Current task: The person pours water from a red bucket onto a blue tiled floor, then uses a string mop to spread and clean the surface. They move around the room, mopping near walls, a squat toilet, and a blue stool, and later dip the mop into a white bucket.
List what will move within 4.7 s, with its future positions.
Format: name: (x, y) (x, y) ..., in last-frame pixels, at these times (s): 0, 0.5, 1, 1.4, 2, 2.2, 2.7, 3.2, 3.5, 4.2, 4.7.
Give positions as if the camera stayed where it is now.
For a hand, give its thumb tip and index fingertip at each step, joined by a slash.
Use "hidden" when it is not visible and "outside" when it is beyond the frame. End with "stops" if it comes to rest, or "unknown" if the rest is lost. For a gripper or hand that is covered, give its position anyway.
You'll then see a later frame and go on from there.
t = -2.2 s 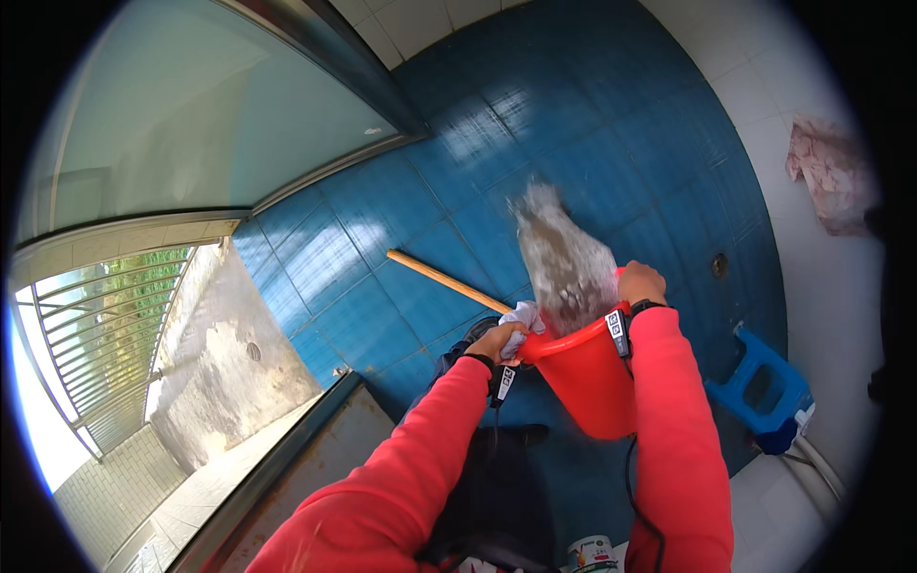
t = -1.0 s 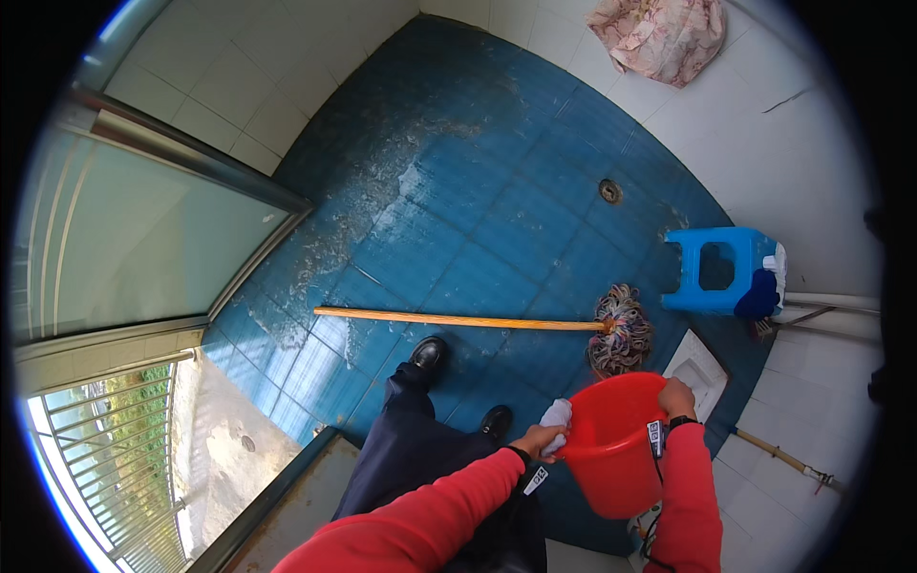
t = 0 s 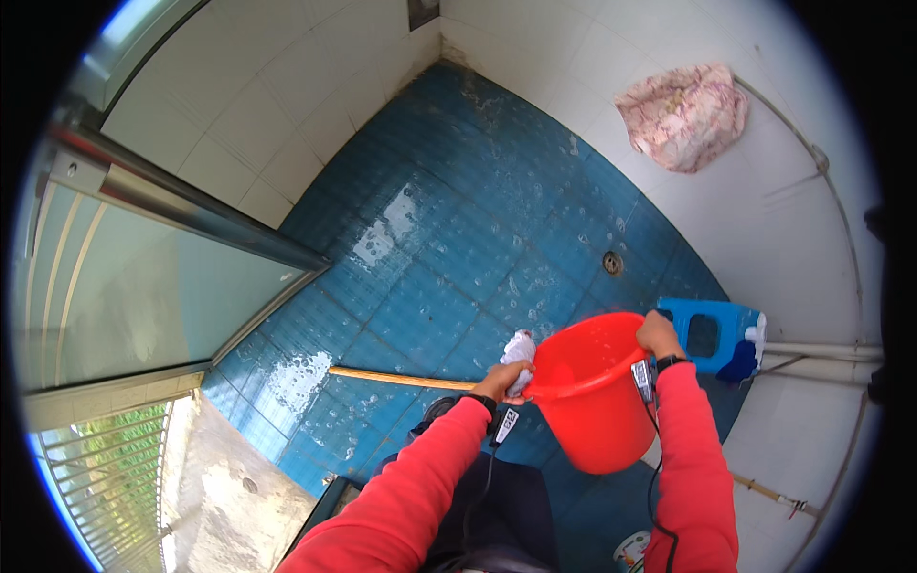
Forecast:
red plastic bucket: (593, 390) (593, 508) (579, 522) (569, 520) stops
white cloth rag: (517, 357) (545, 460) (532, 470) (553, 493) (578, 538) (586, 547) (574, 542) hidden hidden hidden hidden
left hand: (532, 367)/(526, 373) (547, 477)/(538, 477) (543, 462)/(519, 468) (555, 496)/(542, 491) (561, 517)/(556, 521) (556, 507)/(552, 508) (505, 466)/(499, 459) (442, 421)/(430, 430) (398, 401)/(402, 401) (375, 410)/(374, 416) (365, 482)/(363, 483)
right hand: (647, 328)/(649, 325) (613, 537)/(609, 539) (540, 535)/(538, 530) (558, 523)/(539, 518) (583, 559)/(595, 548) outside/(603, 571) (574, 564)/(575, 562) (562, 507)/(550, 514) (556, 486)/(550, 491) (551, 458)/(543, 464) (495, 402)/(495, 411)

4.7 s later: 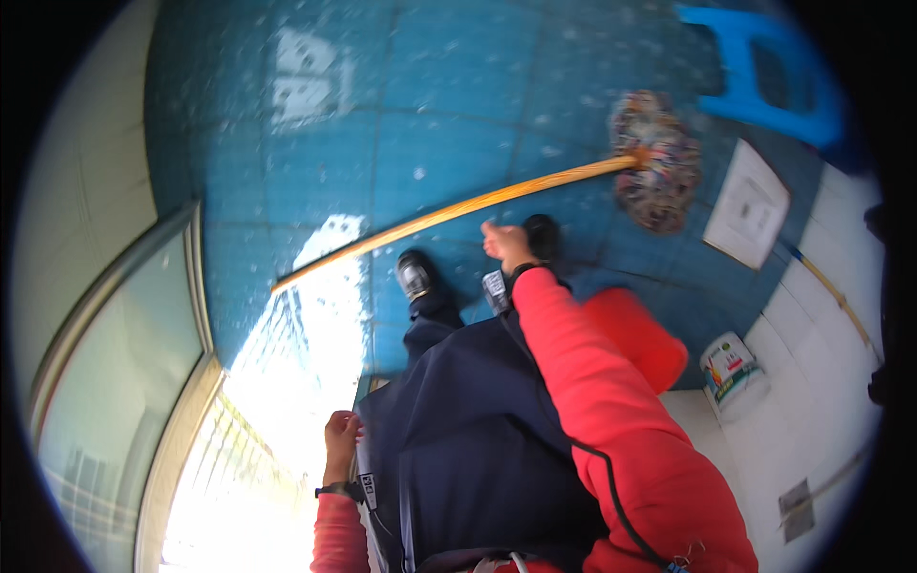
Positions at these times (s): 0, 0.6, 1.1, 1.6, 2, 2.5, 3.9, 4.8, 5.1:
string mop with wooden handle: (494, 198) (432, 306) (377, 434) (247, 539) outside (233, 567) (219, 505) (287, 534) (302, 538)
left hand: (355, 418)/(355, 417) (316, 404)/(286, 375) (286, 483)/(280, 488) (232, 565)/(232, 569) outside outside outside outside outside
right hand: (484, 222)/(488, 236) (527, 214)/(530, 228) (521, 304)/(533, 330) (236, 466)/(250, 481) (205, 513)/(209, 517) (217, 508)/(218, 509) (200, 413)/(201, 416) (278, 483)/(282, 483) (294, 479)/(295, 476)

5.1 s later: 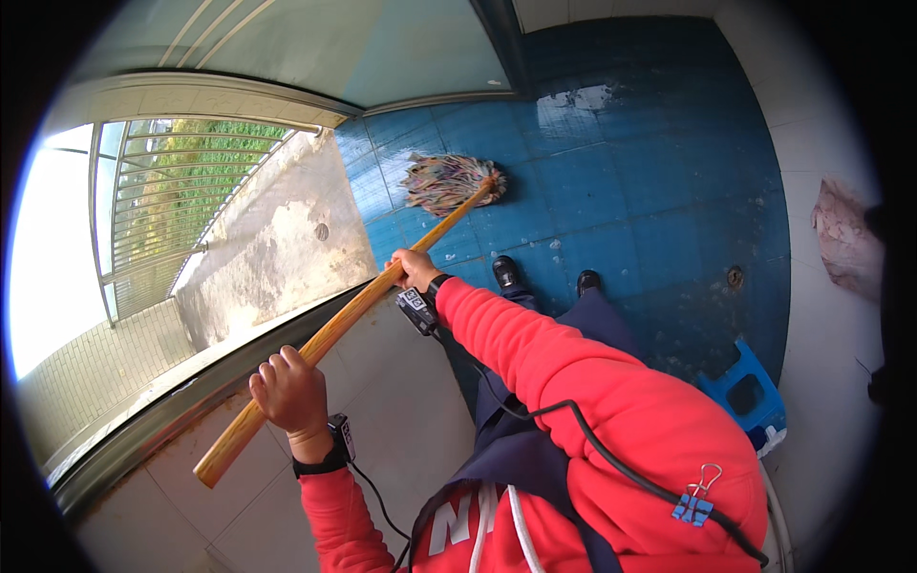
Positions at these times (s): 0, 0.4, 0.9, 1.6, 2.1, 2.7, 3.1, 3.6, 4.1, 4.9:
string mop with wooden handle: (375, 289) (569, 290) (552, 313) (370, 337) (476, 381) (612, 402) (636, 413) (601, 309) (493, 142) (656, 143)
left hand: (291, 362)/(294, 365) (441, 318)/(441, 325) (301, 370)/(295, 383) (275, 479)/(281, 487) (365, 452)/(365, 459) (590, 377)/(586, 376) (588, 342)/(583, 342) (324, 190)/(314, 201) (144, 318)/(142, 324) (597, 73)/(596, 75)
right hand: (392, 254)/(395, 254) (586, 260)/(581, 265) (575, 266)/(571, 273) (373, 284)/(375, 287) (506, 336)/(507, 334) (636, 412)/(633, 409) (641, 403)/(637, 403) (583, 279)/(579, 281) (440, 141)/(442, 146) (646, 148)/(646, 152)

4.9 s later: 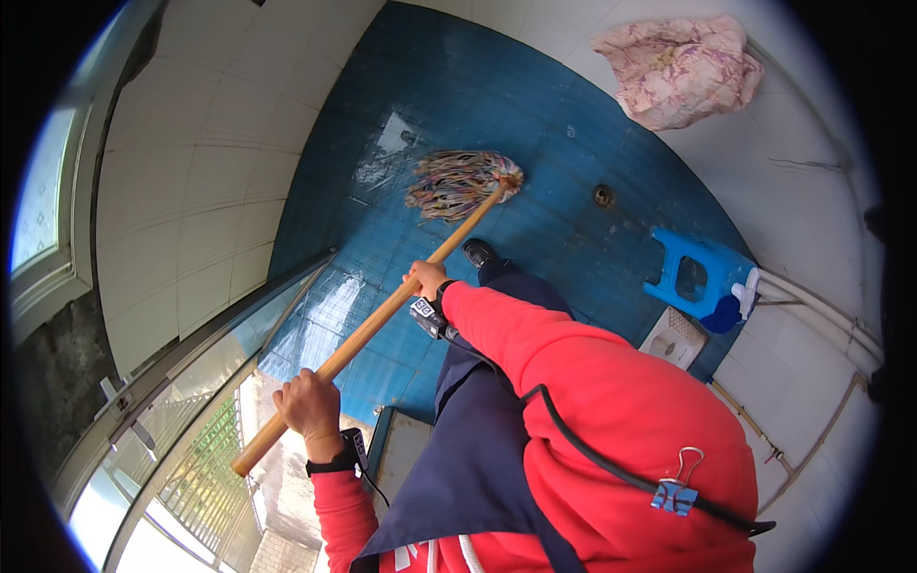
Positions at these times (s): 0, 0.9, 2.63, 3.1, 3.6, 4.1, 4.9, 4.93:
string mop with wooden handle: (398, 298) (414, 259) (328, 363) (266, 433) (227, 427) (266, 359) (270, 368) (271, 369)
left hand: (312, 380)/(313, 385) (159, 360)/(160, 367) (200, 495)/(231, 494) outside outside (269, 456)/(277, 452) (334, 524)/(340, 517) (340, 526)/(346, 519)
right hand: (411, 266)/(414, 266) (372, 244)/(375, 247) (394, 201)/(398, 208) (296, 312)/(296, 312) (231, 375)/(232, 372) (272, 314)/(273, 314) (276, 332)/(275, 331) (277, 338)/(277, 336)

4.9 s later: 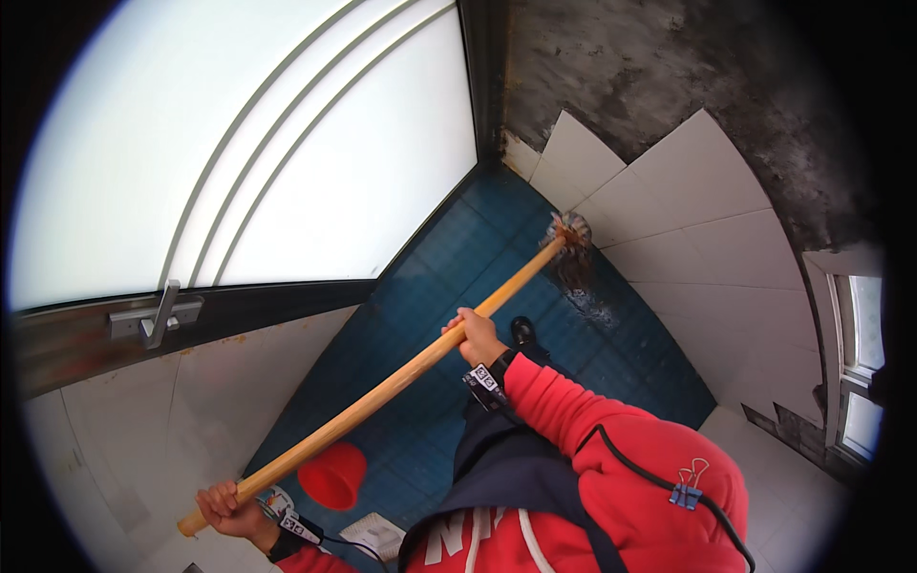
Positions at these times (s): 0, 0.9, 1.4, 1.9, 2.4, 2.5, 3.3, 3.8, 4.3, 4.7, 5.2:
string mop with wooden handle: (430, 355) (410, 319) (403, 218) (418, 222) (436, 298) (418, 301) (405, 223) (435, 164) (443, 226) (402, 227) (431, 201)
left hand: (198, 497)/(218, 512) (284, 475)/(299, 484) (221, 256)/(233, 281) (262, 189)/(268, 218) (257, 297)/(269, 322) (213, 337)/(228, 362) (267, 302)/(288, 329) (294, 131)/(303, 174) (289, 217)/(298, 239) (229, 294)/(246, 321) (240, 235)/(249, 273)
right hand: (459, 314)/(461, 318) (401, 314)/(401, 318) (423, 205)/(424, 209) (469, 217)/(470, 222) (492, 278)/(495, 282) (466, 270)/(468, 274) (425, 200)/(427, 202) (461, 160)/(463, 164) (490, 216)/(493, 219) (425, 206)/(426, 208) (436, 192)/(436, 195)

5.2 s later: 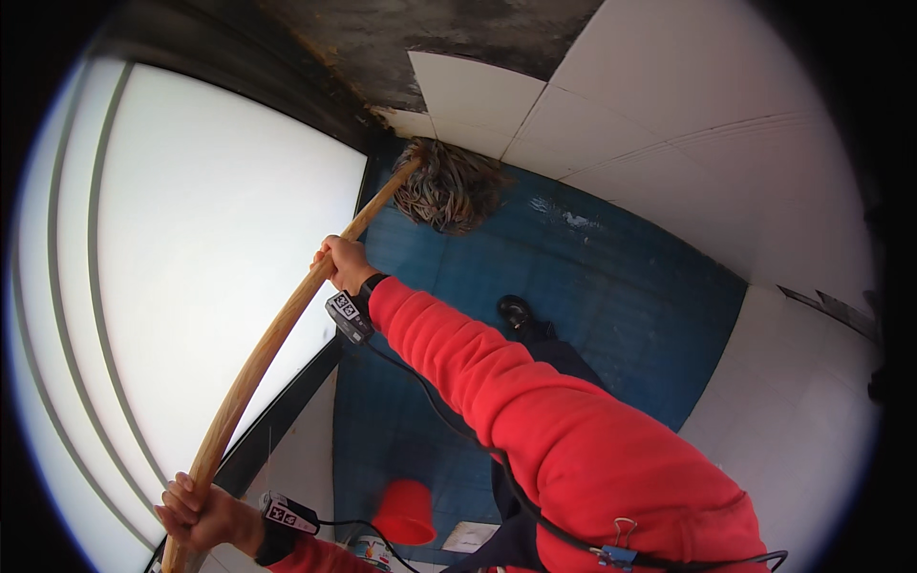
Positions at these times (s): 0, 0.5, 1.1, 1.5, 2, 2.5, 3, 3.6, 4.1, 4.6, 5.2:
string mop with wooden handle: (308, 286) (466, 324) (467, 396) (408, 446) (389, 394) (533, 400) (585, 387) (551, 432) (500, 473) (459, 375) (621, 352)
left hand: (157, 505)/(190, 524) (276, 458)/(299, 477) (288, 522)/(303, 529) outside outside (353, 517)/(361, 520) (391, 487)/(397, 490) outside outside outside (512, 557)/(510, 563)
right hand: (324, 243)/(326, 247) (495, 268)/(495, 274) (524, 302)/(527, 307) (414, 358)/(418, 363) (386, 328)/(391, 337) (575, 320)/(574, 323) (635, 313)/(634, 315) (531, 356)/(533, 357) (463, 479)/(464, 477) (427, 337)/(430, 342) (596, 322)/(595, 332)

